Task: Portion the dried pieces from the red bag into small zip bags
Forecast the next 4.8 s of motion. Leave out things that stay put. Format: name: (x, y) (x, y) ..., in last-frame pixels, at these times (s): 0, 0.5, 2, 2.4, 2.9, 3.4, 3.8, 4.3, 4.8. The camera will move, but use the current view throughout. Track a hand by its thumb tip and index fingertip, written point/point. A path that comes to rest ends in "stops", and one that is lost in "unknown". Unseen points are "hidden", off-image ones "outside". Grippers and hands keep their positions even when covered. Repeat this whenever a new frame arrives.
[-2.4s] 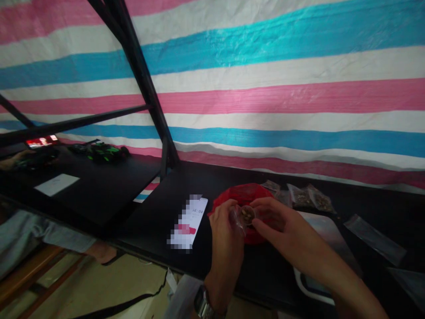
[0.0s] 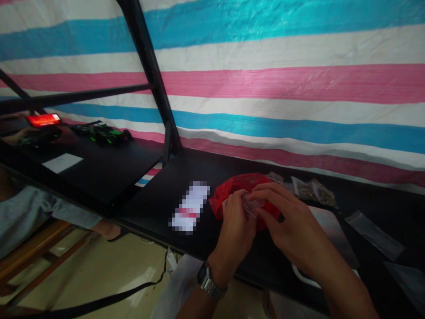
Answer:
red plastic bag of dried pieces: (243, 193) (243, 193) (243, 193) (243, 193) (243, 193) (243, 193) (254, 196) (259, 195) (253, 199)
small clear zip bag: (248, 207) (214, 199) (231, 217) (228, 219) (222, 215) (218, 204) (222, 198) (222, 198) (213, 196)
small clear plastic scoop cup: (253, 203) (261, 192) (252, 203) (249, 204) (246, 205) (253, 199) (252, 198) stops
left hand: (250, 210)/(250, 194) (226, 189)/(222, 192) (244, 214)/(237, 216) (242, 210)/(229, 214) (237, 210)/(224, 211) (235, 196)/(221, 202) (241, 192)/(228, 196) (241, 193)/(227, 195) (230, 191)/(217, 194)
right hand: (259, 206)/(243, 203) (263, 196)/(253, 186) (257, 209)/(247, 201) (253, 213)/(244, 206) (254, 206)/(247, 197) (252, 201)/(248, 193) (249, 198)/(246, 190) (250, 197)/(247, 192) (253, 194)/(250, 190)

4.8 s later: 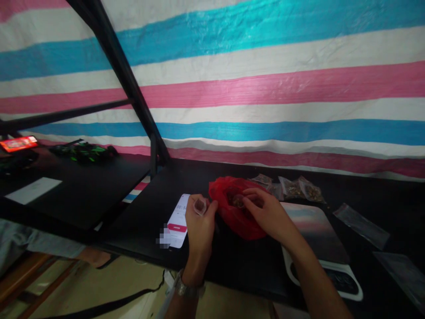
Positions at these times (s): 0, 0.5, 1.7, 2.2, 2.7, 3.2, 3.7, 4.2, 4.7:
red plastic bag of dried pieces: (239, 207) (239, 207) (239, 207) (239, 207) (239, 207) (239, 207) (239, 207) (247, 220) (252, 231)
small clear zip bag: (201, 207) (221, 213) (213, 210) (252, 239) (231, 232) (230, 225) (220, 224) (212, 223) (204, 224)
small clear plastic scoop cup: (239, 201) (231, 202) (246, 192) (240, 199) (255, 215) (253, 199) (251, 212) (245, 209) (240, 209)
left hand: (217, 199)/(205, 205) (229, 205)/(224, 206) (227, 203)/(219, 203) (263, 231)/(259, 236) (244, 225)/(237, 228) (243, 225)/(235, 222) (233, 223)/(222, 218) (229, 219)/(215, 219) (225, 216)/(210, 223)
right hand: (242, 199)/(239, 195) (235, 200)/(233, 191) (244, 191)/(246, 179) (249, 203)/(234, 192) (265, 220)/(250, 211) (254, 200)/(247, 191) (253, 214)/(242, 207) (247, 214)/(238, 206) (240, 221)/(232, 212)

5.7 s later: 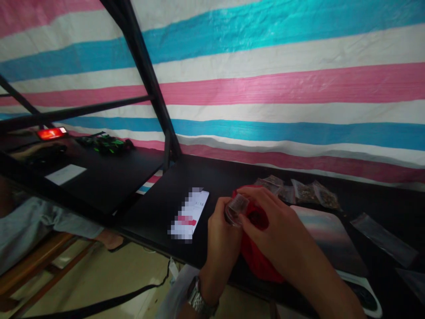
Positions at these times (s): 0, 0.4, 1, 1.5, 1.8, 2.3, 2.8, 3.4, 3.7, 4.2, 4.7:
red plastic bag of dried pieces: (256, 237) (256, 237) (256, 237) (256, 237) (252, 226) (252, 225) (257, 229) (258, 230) (255, 230) (255, 233) (264, 239)
small clear zip bag: (232, 214) (229, 213) (233, 242) (231, 212) (225, 210) (218, 210) (219, 209) (221, 209) (220, 209) (219, 211) (234, 214)
small clear plastic scoop cup: (238, 205) (245, 195) (260, 207) (254, 198) (247, 200) hidden hidden hidden hidden hidden (256, 206)
left hand: (242, 216)/(238, 206) (241, 208)/(234, 207) (249, 217)/(242, 225) (241, 210)/(236, 211) (232, 210)/(230, 208) (231, 206)/(223, 206) unknown
right hand: (245, 214)/(233, 193) (250, 203)/(247, 180) (268, 214)/(256, 202) (255, 202)/(248, 193) (250, 204)/(242, 196) (251, 210)/(243, 200) (266, 216)/(255, 205) (257, 218)/(248, 209) (254, 222)/(245, 213) (253, 222)/(243, 214) (260, 203)/(257, 197)

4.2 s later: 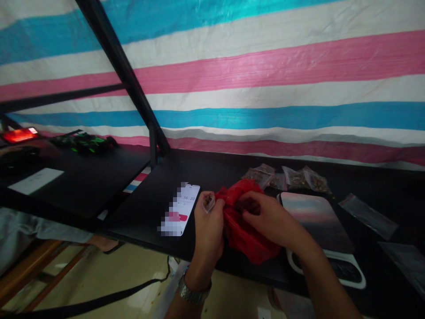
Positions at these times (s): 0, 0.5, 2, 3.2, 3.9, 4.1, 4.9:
red plastic bag of dried pieces: (246, 223) (255, 229) (255, 229) (255, 229) (248, 206) (247, 209) (240, 214)
small clear zip bag: (209, 204) (224, 206) (200, 201) (255, 222) (285, 193) (267, 198) (254, 207)
small clear plastic scoop cup: hidden (247, 196) (253, 207) hidden hidden hidden hidden
left hand: (226, 199)/(216, 200) (233, 197)/(230, 200) (223, 189)/(207, 188) (265, 226)/(248, 201) (246, 232)/(261, 230) (223, 224)/(238, 225) (220, 223)/(232, 210)
right hand: (245, 212)/(234, 205) (251, 192)/(247, 187) (259, 207)/(248, 197) (274, 212)/(271, 220) (299, 191)/(294, 195) (280, 191)/(274, 195) (266, 195)/(261, 197)

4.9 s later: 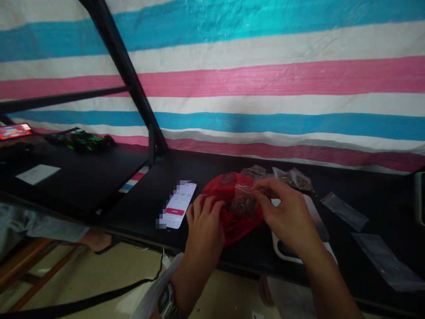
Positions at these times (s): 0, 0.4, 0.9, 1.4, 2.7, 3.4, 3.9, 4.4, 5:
red plastic bag of dried pieces: (232, 209) (226, 211) (226, 211) (226, 211) (240, 202) (238, 212) stops
small clear zip bag: (244, 200) (244, 193) (249, 196) (216, 201) (207, 205) (221, 211) (210, 210) (221, 210) (222, 211)
small clear plastic scoop cup: hidden hidden hidden hidden hidden (237, 212) (232, 210) (233, 201) (223, 199)
left hand: (214, 217)/(225, 206) (200, 200)/(202, 200) (232, 198)/(227, 185) (223, 199)/(224, 204) (209, 197)/(209, 195) (230, 211)/(228, 206) (218, 209)/(218, 207) (233, 211)/(230, 202) (236, 211)/(236, 196)
right hand: (255, 190)/(250, 192) (254, 186)/(249, 187) (259, 189)/(255, 192) (235, 193)/(230, 192) (248, 213)/(232, 199) (238, 212)/(233, 209) (233, 216)/(226, 209) (237, 202)/(234, 193) (231, 207)/(221, 200)

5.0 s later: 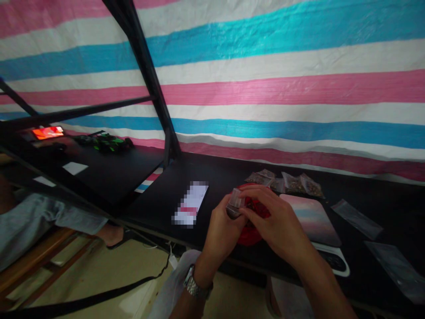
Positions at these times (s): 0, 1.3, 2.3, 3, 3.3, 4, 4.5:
red plastic bag of dried pieces: (251, 216) (251, 216) (251, 216) (251, 216) (250, 209) (231, 208) (231, 208)
small clear zip bag: (233, 210) (302, 206) (302, 213) (300, 215) (300, 195) (261, 208) (257, 216)
small clear plastic scoop cup: (236, 198) hidden (252, 206) (252, 206) (252, 206) hidden hidden
left hand: (247, 211)/(247, 197) (252, 207)/(243, 188) (215, 192)/(211, 187) (242, 205)/(247, 200) (233, 228)/(253, 223) (264, 221)/(258, 202) (256, 222)/(252, 219)
right hand: (243, 206)/(235, 199) (314, 191)/(308, 198) (319, 198)/(310, 196) (310, 199)/(306, 201) (311, 190)/(311, 192) (257, 185)/(264, 184) (252, 201)/(251, 196)

